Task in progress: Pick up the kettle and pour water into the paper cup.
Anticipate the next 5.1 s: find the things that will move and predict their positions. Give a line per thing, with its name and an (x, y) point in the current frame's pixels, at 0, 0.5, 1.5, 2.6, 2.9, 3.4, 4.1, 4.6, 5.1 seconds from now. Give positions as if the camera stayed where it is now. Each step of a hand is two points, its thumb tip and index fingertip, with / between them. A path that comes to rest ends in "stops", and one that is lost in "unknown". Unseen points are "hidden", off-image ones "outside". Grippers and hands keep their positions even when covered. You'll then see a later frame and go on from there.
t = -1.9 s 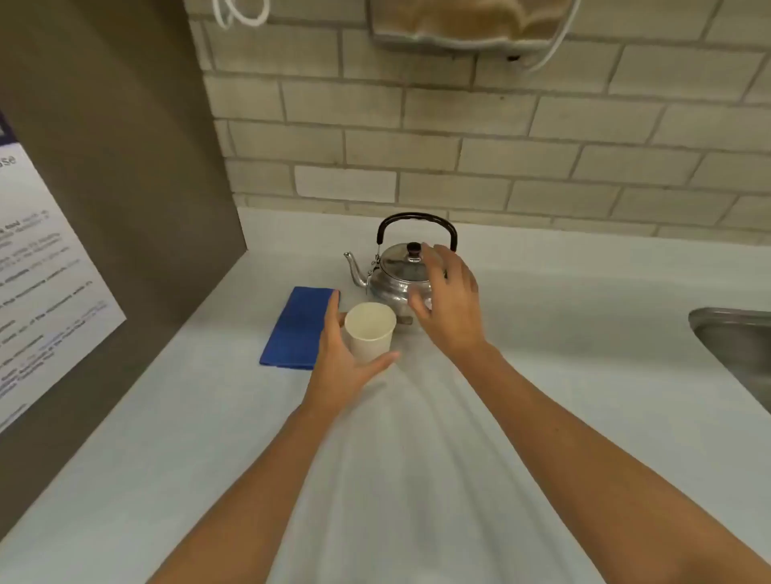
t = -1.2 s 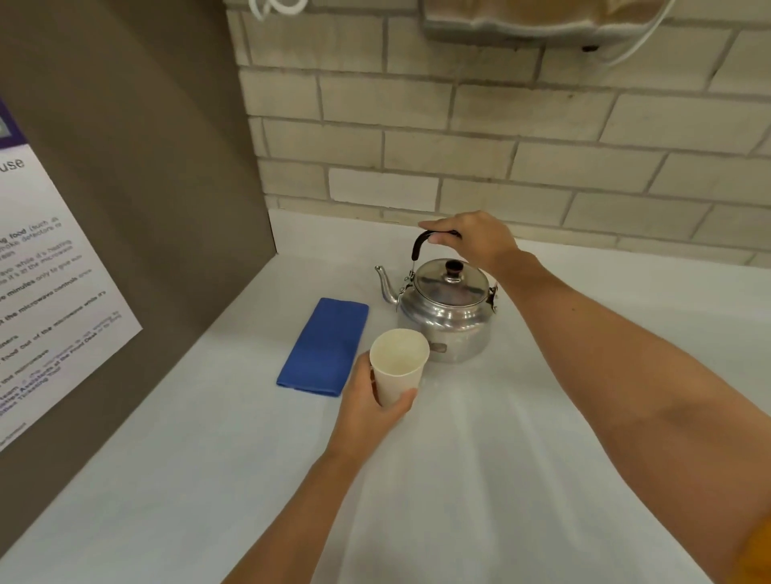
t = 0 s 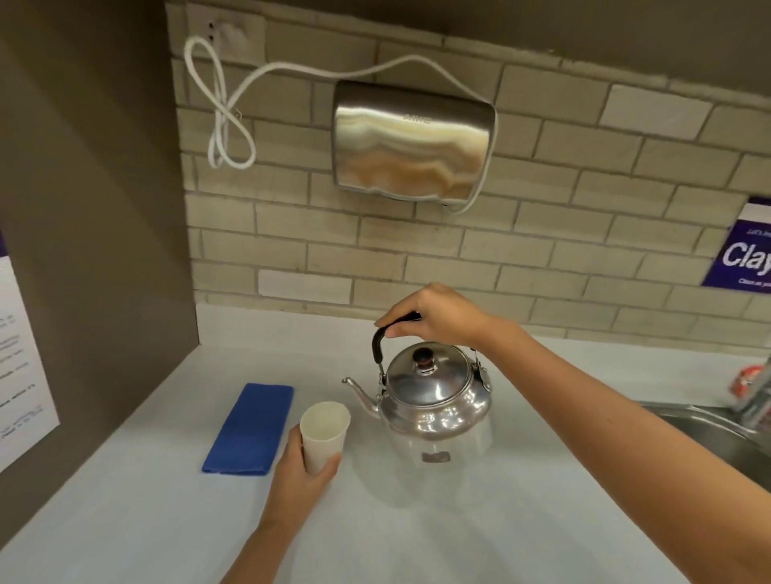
silver metal kettle with black handle: (434, 402) (435, 403) (438, 387) (443, 387) (443, 387) (444, 386) (440, 384) (440, 385) (416, 382)
right hand: (386, 334)/(376, 325) (354, 357)/(349, 349) (348, 349)/(343, 341) (349, 350)/(346, 342) (348, 350)/(344, 342) (348, 349)/(345, 341) (344, 347)/(340, 338) (348, 343)/(345, 336) (384, 304)/(379, 301)

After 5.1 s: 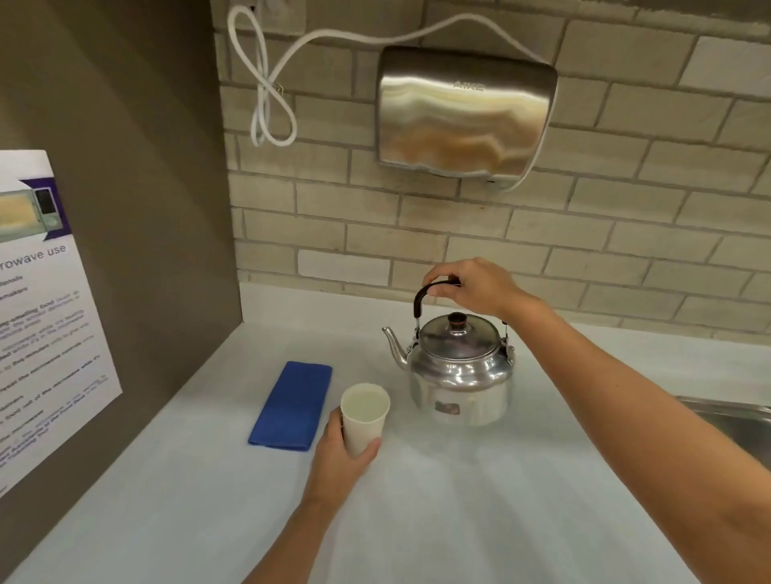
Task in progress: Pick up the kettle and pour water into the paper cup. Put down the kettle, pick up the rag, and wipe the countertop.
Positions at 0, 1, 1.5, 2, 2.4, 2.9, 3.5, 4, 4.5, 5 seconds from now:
silver metal kettle with black handle: (459, 368) (401, 366) stops
folded blue rag: (292, 406) (292, 406) (296, 407) (247, 465) (297, 547) (466, 511) (466, 453) (444, 470) (415, 567) (411, 569)
left hand: (382, 441)/(352, 405) (343, 468)/(338, 410) (322, 380)/(322, 362) (279, 438)/(285, 407) (318, 507)/(304, 467) (483, 475)/(454, 442) (486, 426)/(466, 401) (469, 439)/(453, 412) (446, 522)/(428, 478) (443, 531)/(428, 486)
right hand: (428, 287)/(422, 284) (407, 310)/(407, 279) (440, 467)/(436, 440) (439, 467)/(437, 441) (452, 467)/(445, 445) (541, 448)/(528, 428) (553, 444)/(547, 421) (538, 445)/(530, 424) (509, 449)/(506, 427) (470, 465)/(469, 441)

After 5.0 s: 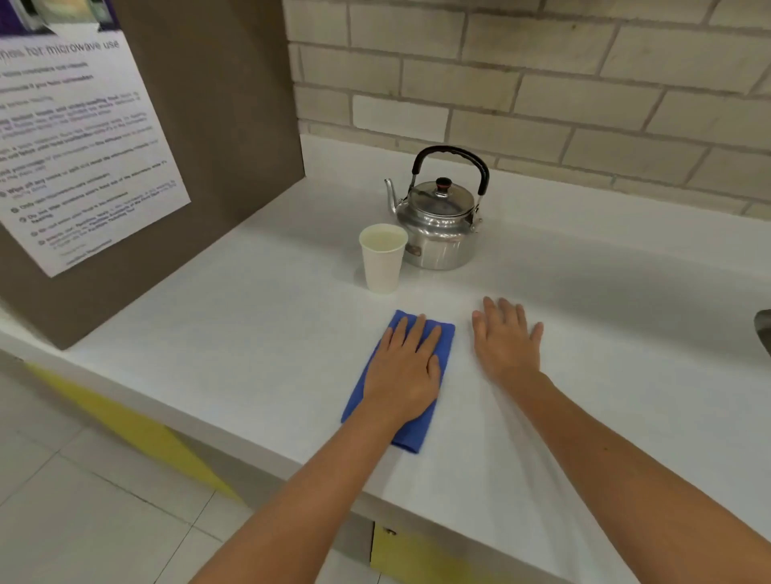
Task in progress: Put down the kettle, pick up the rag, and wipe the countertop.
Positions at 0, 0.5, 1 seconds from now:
folded blue rag: (402, 378) (311, 334) (303, 249)
left hand: (433, 353)/(430, 319) (335, 308)/(328, 280) (323, 231)/(323, 213)
right hand: (480, 315)/(489, 298) (465, 302)/(478, 290) (477, 281)/(495, 274)

